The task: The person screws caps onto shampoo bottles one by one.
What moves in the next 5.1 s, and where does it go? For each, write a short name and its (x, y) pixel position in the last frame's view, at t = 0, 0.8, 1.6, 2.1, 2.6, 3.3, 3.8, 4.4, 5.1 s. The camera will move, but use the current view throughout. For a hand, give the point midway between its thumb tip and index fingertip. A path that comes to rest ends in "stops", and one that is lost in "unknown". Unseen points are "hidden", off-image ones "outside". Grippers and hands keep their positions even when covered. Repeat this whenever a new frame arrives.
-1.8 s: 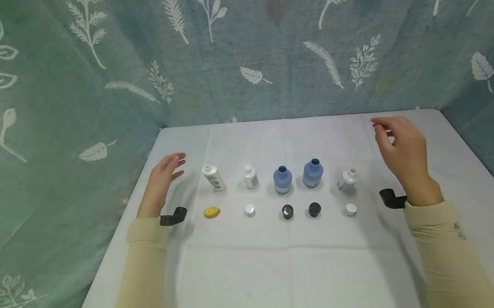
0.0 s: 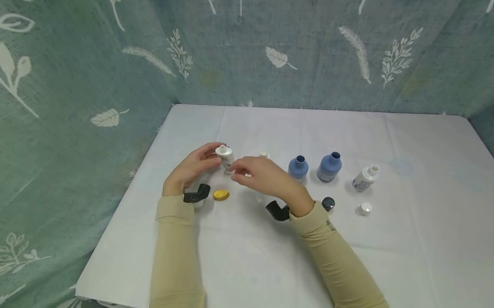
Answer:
yellow oval cap: (221, 195) (220, 196) (219, 199) (221, 194) (223, 181) (220, 152) stops
right hand: (223, 174) (208, 194) (211, 201) (213, 192) (216, 179) (212, 151) stops

